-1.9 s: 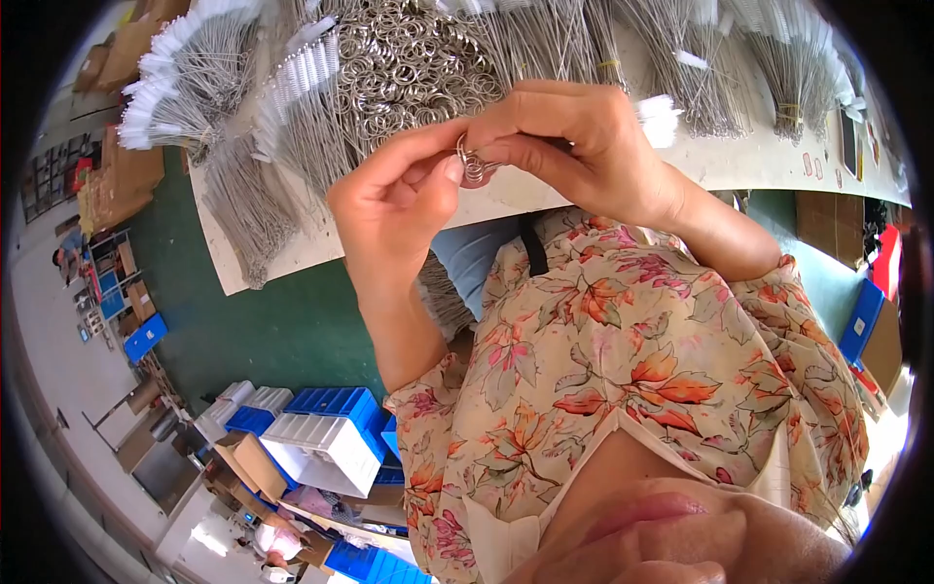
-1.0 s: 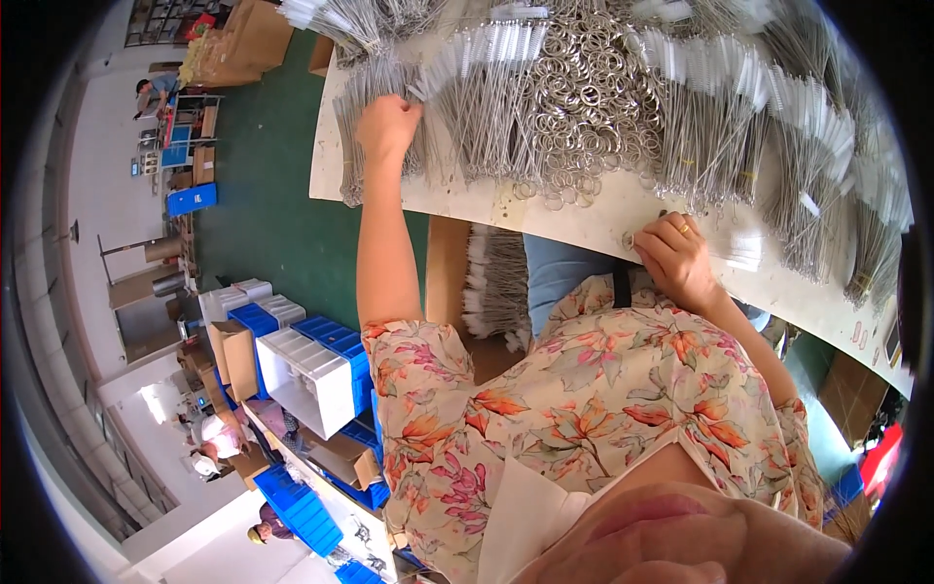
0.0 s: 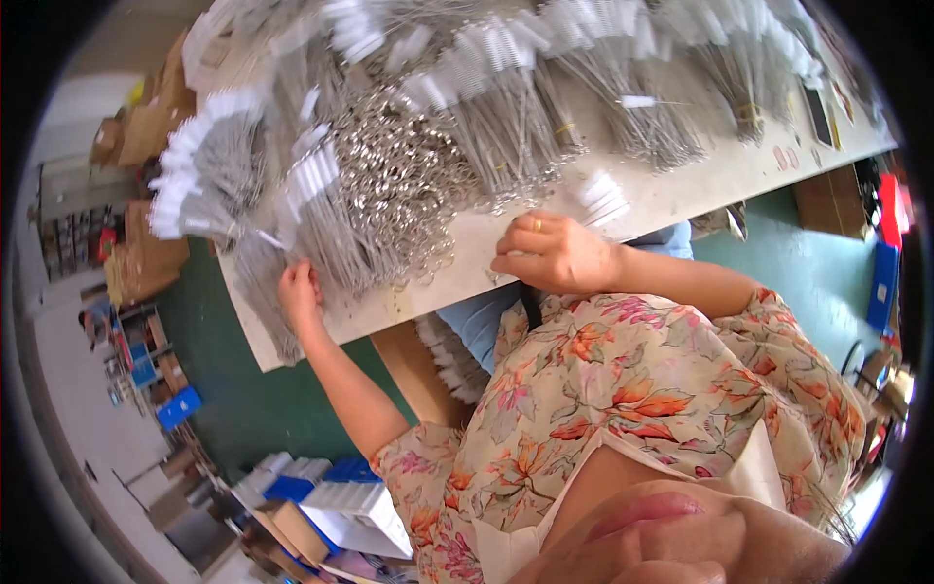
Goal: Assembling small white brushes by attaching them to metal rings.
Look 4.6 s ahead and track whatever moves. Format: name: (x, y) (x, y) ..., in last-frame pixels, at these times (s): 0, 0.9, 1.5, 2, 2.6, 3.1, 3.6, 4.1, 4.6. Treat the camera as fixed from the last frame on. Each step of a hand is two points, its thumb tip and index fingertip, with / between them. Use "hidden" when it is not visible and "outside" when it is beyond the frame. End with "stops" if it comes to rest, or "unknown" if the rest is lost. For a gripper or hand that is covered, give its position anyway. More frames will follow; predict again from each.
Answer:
white brush set on a metal ring: (572, 219) (542, 227) (542, 227) (542, 227) (542, 227) (542, 227) (542, 227) (534, 233) (528, 238)
bunch of white wire brushes: (274, 245) (230, 212) (252, 230) (302, 228) (455, 202) (451, 213) (518, 175) (537, 262) (733, 206)
left hand: (306, 257)/(310, 267) (263, 235)/(263, 226) (298, 240)/(312, 220) (333, 252)/(348, 233) (434, 186)/(448, 166) (437, 171)/(411, 168) (470, 225)/(372, 155) (532, 287)/(512, 274) (456, 276)/(448, 265)
right hand: (524, 268)/(504, 263) (680, 14)/(670, 28) (810, 48)/(800, 49) (803, 67)/(808, 77) outside (486, 113)/(459, 108) (501, 165)/(498, 172) (539, 249)/(555, 256) (643, 219)/(646, 211)

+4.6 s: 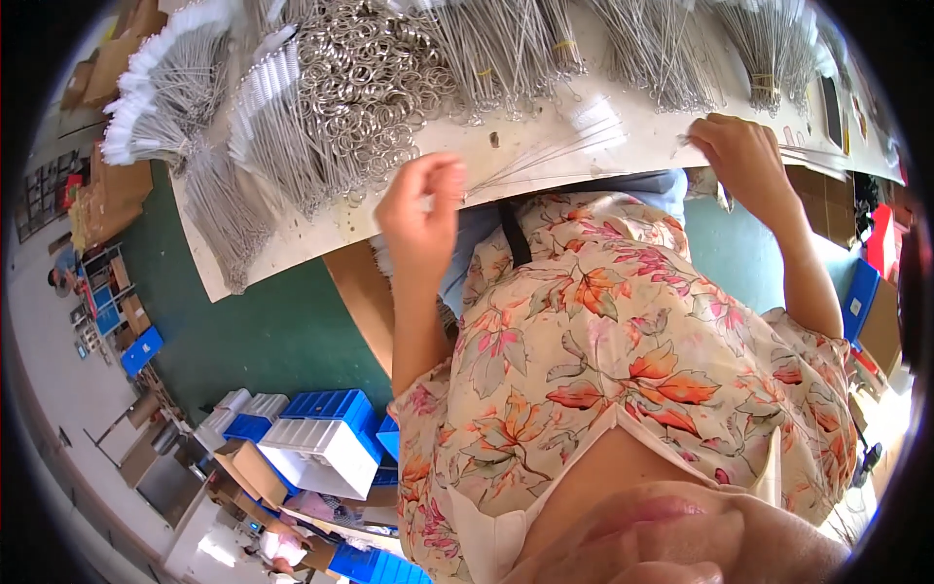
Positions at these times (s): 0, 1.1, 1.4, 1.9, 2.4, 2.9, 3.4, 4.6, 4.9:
white brush set on a metal ring: (552, 150) (519, 183) (514, 180) (506, 174) (468, 145) (460, 153) (441, 146) (399, 140) (342, 241)
bunch of white wire brushes: (788, 155) (541, 192) (543, 190) (543, 197) hidden hidden hidden hidden hidden
left hand: (479, 172)/(468, 159) (437, 170)/(434, 128) (436, 171)/(430, 128) (424, 160)/(405, 109) (401, 128)/(378, 69) (387, 102)/(388, 73) (354, 107)/(369, 75) (263, 125)/(303, 85) (351, 243)/(342, 216)
right hand: (693, 146)/(694, 139) (487, 170)/(496, 178) (490, 175)/(498, 184) (481, 147)/(471, 151) (436, 95)/(426, 102) (469, 109)/(450, 110) (451, 116)/(438, 114) (333, 92)/(334, 81) (372, 188)/(377, 206)

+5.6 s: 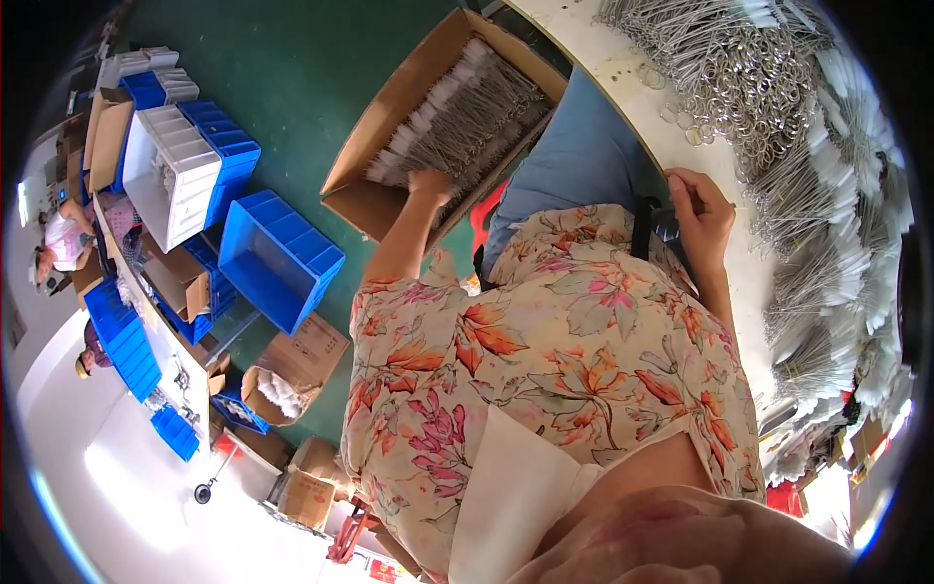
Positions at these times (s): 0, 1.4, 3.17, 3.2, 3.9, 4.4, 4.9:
bunch of small white brushes: hidden hidden hidden hidden hidden (745, 29) (717, 91)
right hand: (675, 181)/(671, 174) (785, 287)/(787, 274) (848, 97)/(847, 95) (851, 95)/(851, 94) unknown

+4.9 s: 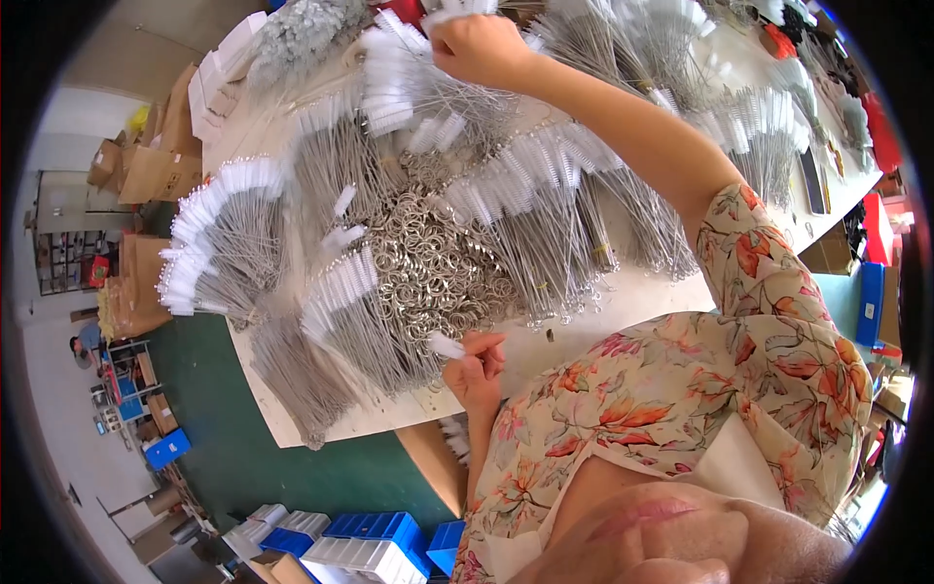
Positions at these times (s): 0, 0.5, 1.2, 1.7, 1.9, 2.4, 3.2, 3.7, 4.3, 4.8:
bunch of small white brushes: (455, 349) (437, 348) (441, 374) (441, 353) (439, 354) (432, 344) (430, 310) (491, 315) (665, 221) (616, 313)
left hand: (465, 361)/(499, 336) (449, 362)/(482, 340) (450, 386)/(483, 357) (453, 372)/(484, 344) (454, 373)/(483, 346) (443, 361)/(470, 342) (456, 326)/(477, 320) (501, 242)/(494, 235) (567, 318)/(563, 304) (531, 321)/(528, 311)
right hand: (445, 50)/(446, 44) outside (559, 41)/(567, 39) outside outside outside outside (536, 211)/(519, 198) (623, 267)/(623, 269) (594, 311)/(597, 319)

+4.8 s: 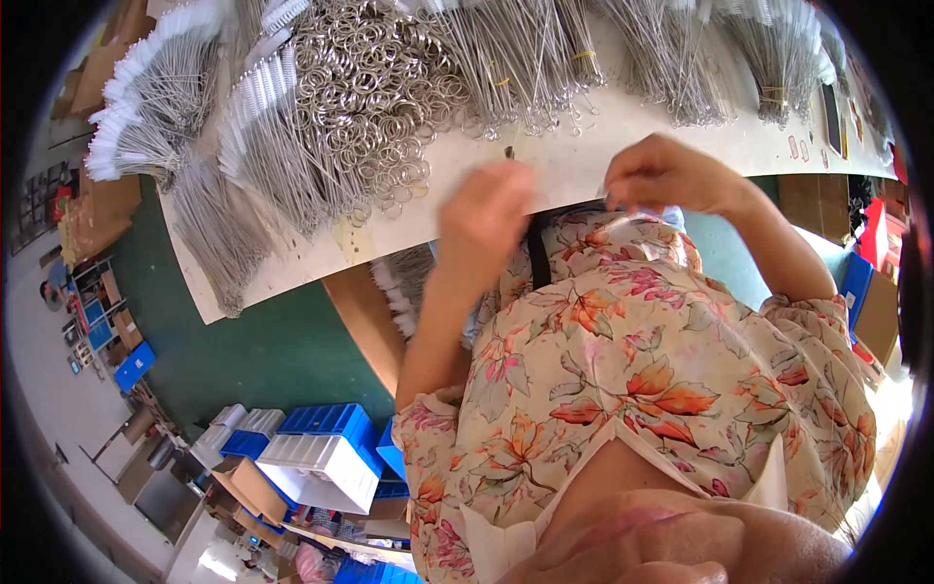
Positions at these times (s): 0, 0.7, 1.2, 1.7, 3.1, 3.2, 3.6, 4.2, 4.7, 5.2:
bunch of small white brushes: (649, 207) (545, 192) (563, 200) (564, 182) (573, 172) (574, 162) (568, 162) (568, 166) (618, 169) (627, 166)
metal split ring: hidden (482, 171) (498, 186) (477, 188) (476, 183) (481, 182) (488, 183) (457, 189) (508, 195) (515, 197)
left hand: (525, 191)/(523, 177) (451, 167)/(469, 163) (482, 181)/(485, 159) (477, 200)/(456, 155) (472, 197)/(460, 155) (475, 196)/(462, 156) (483, 196)/(472, 158) (461, 197)/(451, 158) (186, 245)/(188, 248) (195, 239)/(196, 247)
right hand: (620, 196)/(621, 207) (520, 194)/(507, 183) (524, 226)/(517, 205) (521, 194)/(511, 180) (512, 175)/(499, 170) (509, 168)/(496, 158) (511, 168)/(512, 168) (507, 188)/(496, 196) (541, 209)/(520, 202) (539, 201)/(523, 201)

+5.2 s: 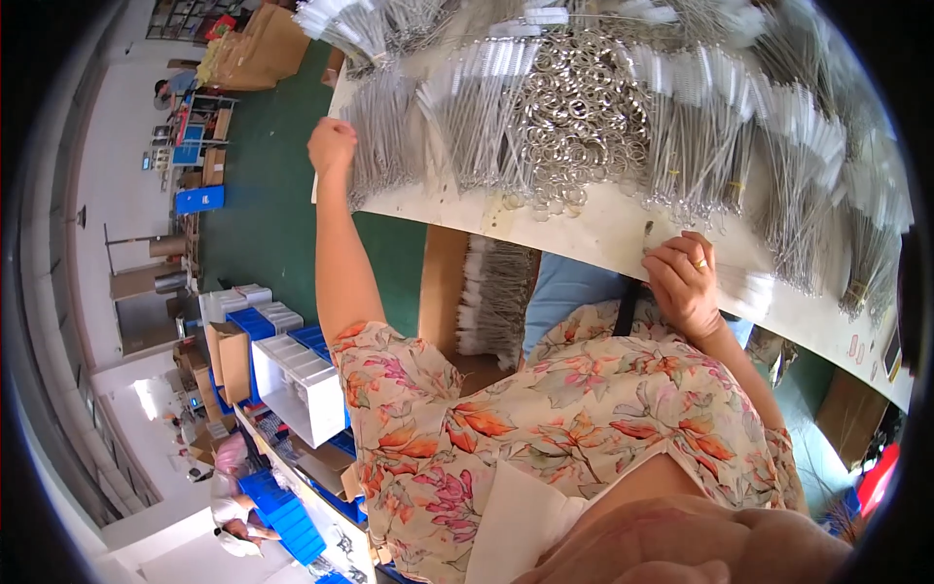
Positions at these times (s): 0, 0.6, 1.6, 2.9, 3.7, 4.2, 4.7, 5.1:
bunch of small white brushes: (727, 285) (701, 266) stops
metal split ring: (648, 254) (659, 240) (659, 240) (659, 240) (659, 240) (658, 233) (656, 228) (651, 233)
bunch of thin white wire brushes: (339, 117) (429, 102) (481, 97) (682, 70) (746, 239) (732, 308) (765, 295) (706, 274)
left hand: (359, 125)/(355, 132) (439, 119)/(436, 122) (486, 143)/(500, 140) (686, 156)/(702, 146) (718, 219)/(708, 108) (710, 285)/(715, 261) (654, 231)/(645, 226) (637, 236)/(655, 227)
right hand: (660, 269)/(653, 260) (713, 126)/(717, 120) (812, 215)/(814, 218) (852, 164)/(833, 148) (736, 203)/(719, 210) (731, 283)/(726, 289) (720, 273)/(720, 265) (672, 252)/(665, 244)

